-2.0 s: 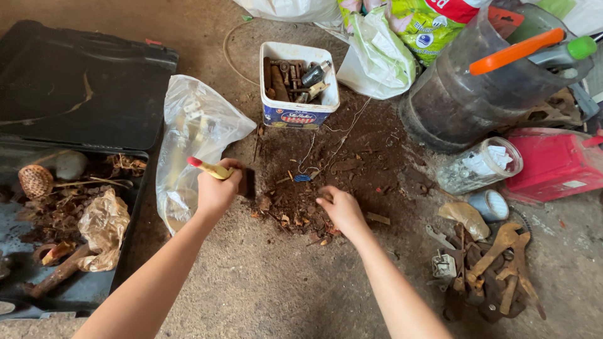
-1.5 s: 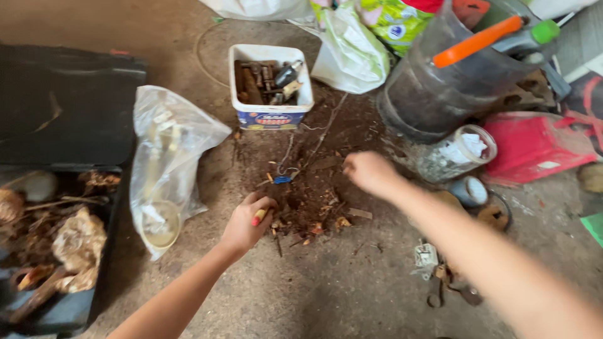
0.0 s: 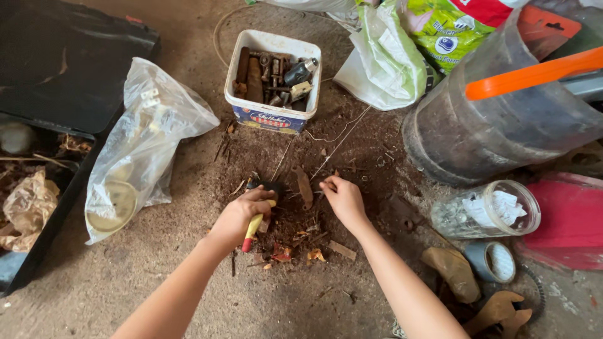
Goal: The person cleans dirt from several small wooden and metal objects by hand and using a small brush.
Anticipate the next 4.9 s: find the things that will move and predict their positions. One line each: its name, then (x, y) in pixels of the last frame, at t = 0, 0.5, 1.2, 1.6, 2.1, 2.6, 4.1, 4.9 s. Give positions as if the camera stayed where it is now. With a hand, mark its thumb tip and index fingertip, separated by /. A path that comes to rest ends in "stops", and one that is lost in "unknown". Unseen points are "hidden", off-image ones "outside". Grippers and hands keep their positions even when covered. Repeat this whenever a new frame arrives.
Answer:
small paintbrush with yellow, red-tipped handle: (259, 213) (260, 214) (241, 213) (226, 164) (229, 163) (279, 209) (235, 167) (219, 187)
flat rusty brown metal piece: (304, 188) (297, 180) (309, 157) (308, 177) (306, 175) (326, 199) (305, 137) (295, 137)
left hand: (261, 218)/(267, 213) (265, 215)/(267, 216) (263, 204)/(264, 202) (252, 155)/(254, 154) (252, 154)/(255, 147) (295, 196)/(296, 193) (235, 167)/(251, 163) (219, 187)/(228, 175)
right hand: (321, 186)/(325, 188) (307, 182)/(311, 185) (313, 160)/(313, 159) (306, 174)/(302, 170) (314, 172)/(309, 168) (318, 173)/(302, 186) (307, 137)/(303, 155) (305, 116)/(290, 124)

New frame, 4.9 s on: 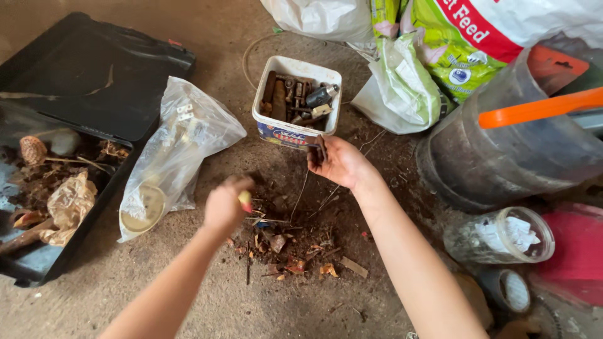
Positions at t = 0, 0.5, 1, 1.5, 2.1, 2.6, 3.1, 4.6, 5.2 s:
small paintbrush with yellow, red-tipped handle: (245, 196) (231, 224) (250, 196) (283, 221) (277, 256) (277, 256) (277, 256) (277, 244) (262, 241)
flat rusty brown metal piece: (318, 153) (326, 156) (326, 170) (327, 167) (329, 188) (320, 197) (251, 173) hidden hidden
pile of dirt, dry leaves and scraps: (287, 245) (291, 246) (295, 253) (305, 251) stops
left hand: (243, 197)/(252, 186) (229, 223)/(236, 212) (248, 199)/(254, 183) (287, 220)/(294, 208) (319, 204)/(329, 177) (307, 203)/(313, 192) (233, 182)/(231, 177) (286, 235)/(278, 223) (254, 259)/(252, 232)
right hand: (326, 135)/(312, 141) (336, 144)/(315, 140) (331, 158)/(310, 155) (336, 158)/(314, 152) (323, 185)/(314, 174) (333, 176)/(318, 186) (258, 165)/(259, 167) (406, 225)/(405, 218) (374, 226)/(375, 222)

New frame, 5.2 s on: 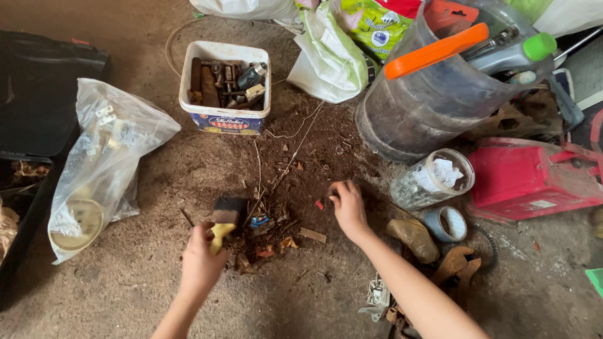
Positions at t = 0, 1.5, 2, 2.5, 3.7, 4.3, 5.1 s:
small paintbrush with yellow, red-tipped handle: (221, 232) (318, 159) (287, 114) (267, 192) (237, 200) (184, 195) (191, 217)
left hand: (217, 252)/(210, 226) (311, 169)/(316, 163) (278, 126)/(279, 123) (254, 210)/(259, 205) (233, 221)/(238, 203) (182, 215)/(186, 189) (187, 229)/(190, 215)
right hand: (331, 197)/(331, 193) (357, 181)/(364, 167) (352, 181)/(347, 159) (326, 171)/(330, 168) (281, 184)/(278, 185) (300, 121)/(303, 126) (295, 192)/(289, 183)

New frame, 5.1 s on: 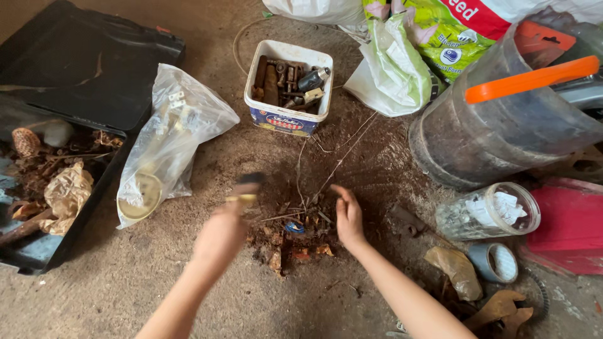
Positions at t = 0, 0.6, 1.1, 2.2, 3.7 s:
small paintbrush with yellow, red-tipped handle: (240, 202) (296, 248) (260, 219) (286, 178) (275, 186)
pile of dirt, dry leaves and scraps: (294, 234) (303, 229) (309, 224) stops
left hand: (234, 213)/(237, 200) (305, 270)/(282, 248) (266, 232)/(253, 222) (287, 183)/(291, 186) (264, 188)/(270, 174)
right hand: (339, 195)/(333, 184) (318, 205)/(314, 194) (342, 197)/(342, 188) (357, 208)/(364, 197) (362, 216)/(364, 198)

